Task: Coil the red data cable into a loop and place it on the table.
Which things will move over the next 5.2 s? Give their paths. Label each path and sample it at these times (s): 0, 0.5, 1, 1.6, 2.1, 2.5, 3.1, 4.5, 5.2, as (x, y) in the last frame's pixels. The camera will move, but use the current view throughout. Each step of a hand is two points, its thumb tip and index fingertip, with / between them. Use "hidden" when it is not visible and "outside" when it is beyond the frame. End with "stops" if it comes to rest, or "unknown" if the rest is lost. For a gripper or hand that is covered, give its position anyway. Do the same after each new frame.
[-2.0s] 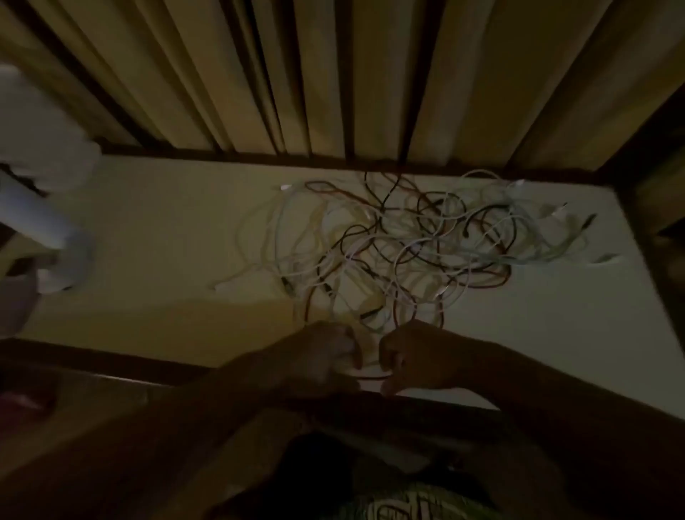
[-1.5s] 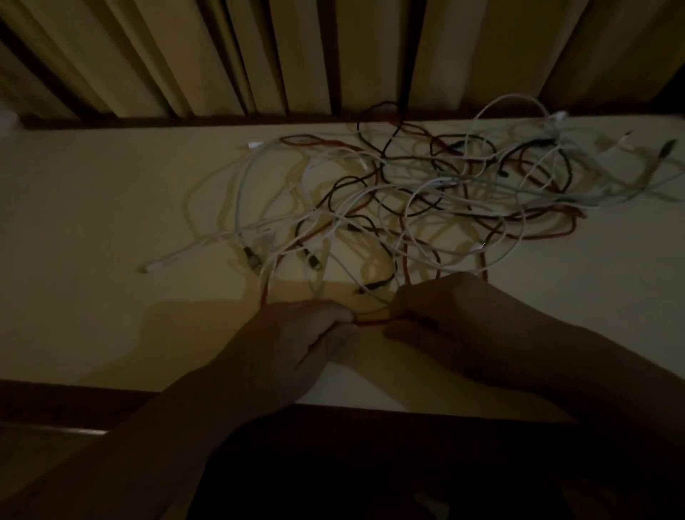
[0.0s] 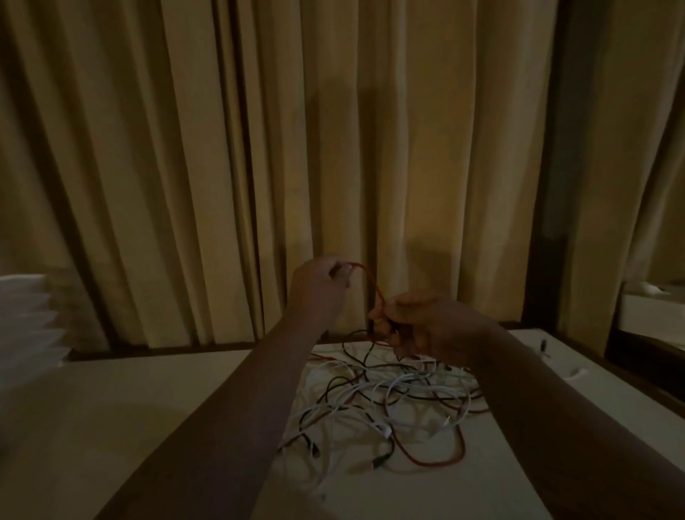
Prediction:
red data cable: (374, 284) (380, 301) (382, 316) (381, 312) (382, 289) (409, 296) (382, 320) (392, 320) (415, 276)
left hand: (349, 263)/(357, 270) (381, 310)/(388, 326) (371, 315)/(375, 330) (373, 296)/(375, 309) (383, 310)/(390, 322) (387, 322)/(393, 338) (368, 303)/(357, 315) (366, 299)/(364, 310) (396, 317)/(399, 330)
right hand: (384, 310)/(371, 321) (381, 275)/(378, 275) (389, 300)/(380, 303) (384, 300)/(388, 322) (427, 262)/(395, 275) (442, 255)/(401, 269) (382, 278)/(384, 336) (394, 273)/(388, 331) (460, 243)/(411, 255)

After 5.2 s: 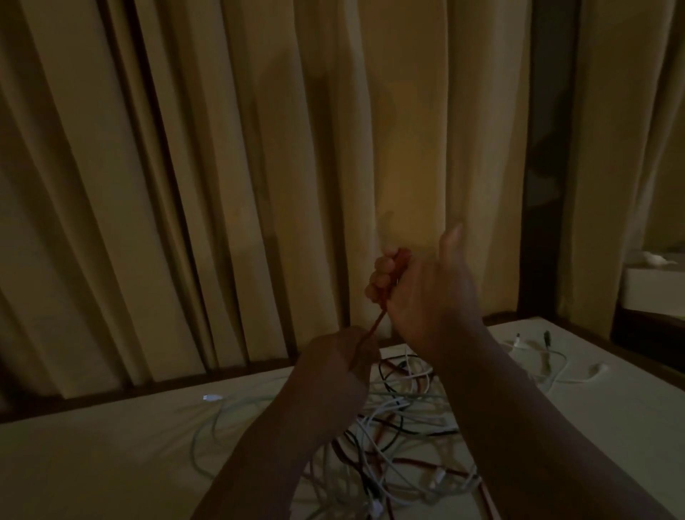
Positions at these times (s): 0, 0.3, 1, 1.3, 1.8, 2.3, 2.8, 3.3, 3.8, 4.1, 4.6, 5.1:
red data cable: (394, 277) (379, 331) (383, 326) (370, 287) (414, 269) (370, 349) (387, 345) (383, 279) (375, 336) (382, 349) (363, 300) (407, 268)
left hand: (372, 336)/(378, 354) (362, 341)/(365, 357) (356, 314)/(340, 340) (341, 310)/(359, 324) (355, 342)/(370, 356) (341, 340)/(344, 352) (326, 338)/(340, 340) (364, 326)/(382, 350) (362, 347)/(364, 368) (357, 339)/(336, 354) (330, 306)/(345, 340) (378, 349)/(383, 373)
right hand: (451, 225)/(385, 248) (374, 260)/(361, 296) (391, 254)/(399, 314) (427, 228)/(397, 262) (462, 226)/(409, 242) (352, 302)/(371, 354) (381, 335)/(405, 353) (429, 237)/(388, 240) (360, 274)/(365, 321) (359, 288)/(375, 365) (402, 235)/(386, 270) (431, 225)/(392, 252)

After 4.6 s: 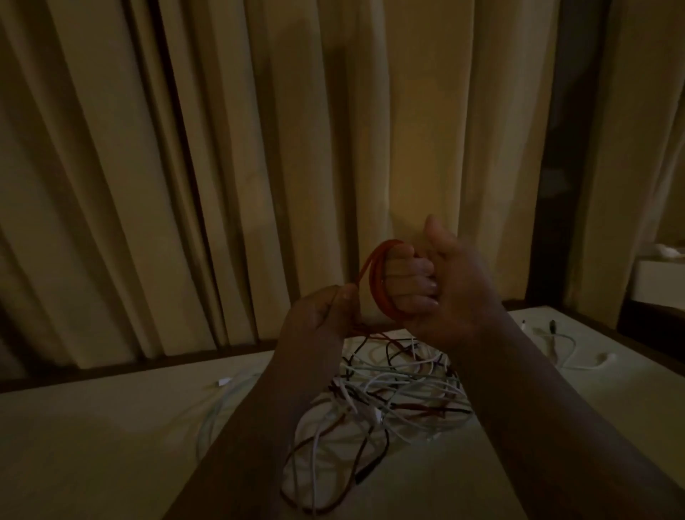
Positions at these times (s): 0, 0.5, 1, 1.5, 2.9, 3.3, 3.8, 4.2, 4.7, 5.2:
red data cable: (383, 279) (426, 250) (404, 339) (396, 300) (413, 336) (401, 279) (462, 231) (420, 305) (404, 316) (425, 265)
left hand: (350, 284)/(365, 317) (394, 328)/(399, 351) (381, 329)/(365, 339) (363, 288)/(357, 325) (392, 319)/(375, 342) (362, 307)/(371, 339) (389, 339)/(400, 364) (378, 313)/(386, 325) (363, 304)/(341, 333) (339, 300)/(338, 320)
right hand: (424, 215)/(410, 249) (453, 206)/(411, 232) (370, 295)/(392, 347) (399, 236)/(410, 283) (389, 268)/(416, 341) (426, 216)/(418, 259) (525, 188)/(452, 201) (397, 261)/(414, 299) (395, 267)/(418, 311) (441, 225)/(452, 243)

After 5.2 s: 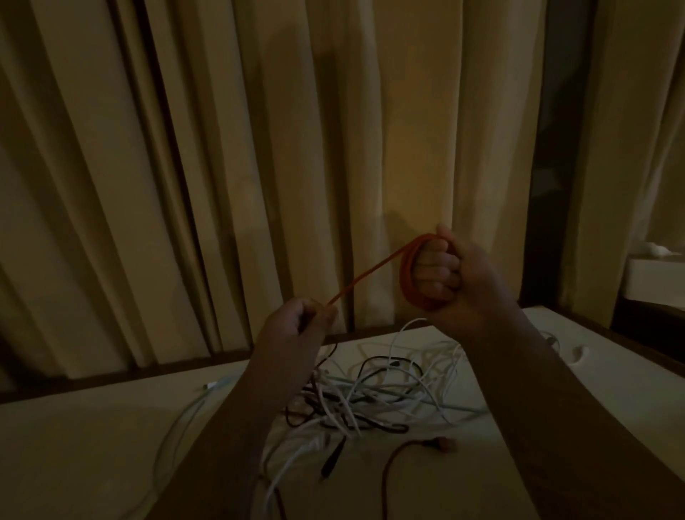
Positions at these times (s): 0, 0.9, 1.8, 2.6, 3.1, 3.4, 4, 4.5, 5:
red data cable: (417, 268) (456, 249) (400, 331) (406, 264) (379, 326) (388, 341) (420, 255) (409, 288) (393, 330)
left hand: (331, 305)/(331, 325) (298, 318)/(315, 325) (328, 287)/(339, 301) (367, 315)/(375, 340) (348, 317)/(342, 332) (349, 303)/(352, 313) (367, 315)/(381, 341) (343, 318)/(348, 325) (342, 290)/(310, 331)
right hand: (433, 227)/(443, 245) (487, 210)/(495, 228) (375, 270)/(380, 344) (461, 212)/(391, 232) (358, 275)/(369, 326) (360, 304)/(368, 345) (487, 215)/(424, 220) (388, 254)/(389, 282) (377, 290)/(391, 326)

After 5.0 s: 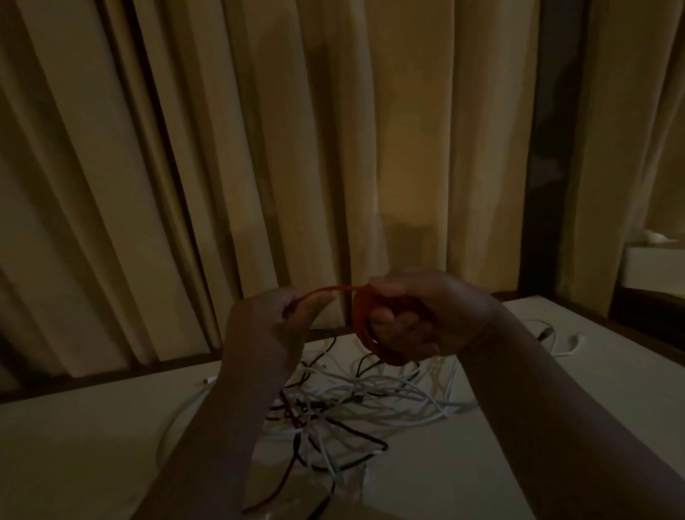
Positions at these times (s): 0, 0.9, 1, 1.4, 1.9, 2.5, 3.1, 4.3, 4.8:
red data cable: (385, 322) (390, 289) (377, 320) (368, 325) (353, 309) (340, 296) (342, 295) (333, 295) (335, 296)
left hand: (335, 284)/(304, 325) (338, 285)/(333, 304) (333, 285)/(326, 300) (323, 279)/(341, 296) (316, 287)/(337, 288) (323, 293)/(338, 288) (324, 297)/(342, 285) (340, 295)/(343, 289) (344, 301)/(352, 295)
right hand: (368, 283)/(383, 318) (379, 242)/(371, 288) (347, 287)/(363, 328) (356, 307)/(357, 322) (347, 276)/(337, 299) (339, 257)/(332, 283) (340, 265)/(340, 283) (330, 267)/(339, 282) (333, 273)/(343, 284)

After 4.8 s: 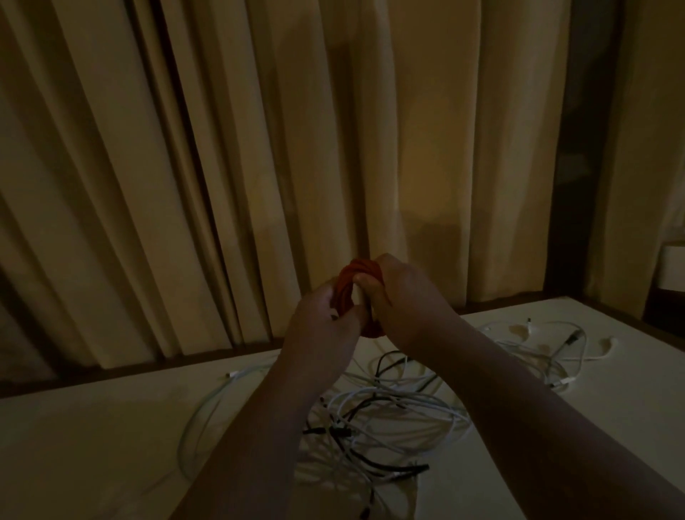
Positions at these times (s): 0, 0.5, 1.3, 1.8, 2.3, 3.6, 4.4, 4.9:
red data cable: (359, 294) (363, 281) (371, 276) (365, 275) (378, 278) (363, 282) (361, 275) (340, 289)
left hand: (368, 299)/(376, 293) (355, 293)/(331, 266) (354, 310)/(338, 286) (363, 287)/(352, 277) (322, 274)/(337, 291) (313, 288)/(326, 293) (341, 281)/(361, 283) (336, 287)/(354, 277)
right hand: (356, 270)/(367, 281) (362, 260)/(363, 267) (373, 254)/(373, 264) (366, 255)/(367, 263) (375, 256)/(381, 263) (370, 260)/(353, 266) (369, 257)/(356, 264) (348, 273)/(338, 276)

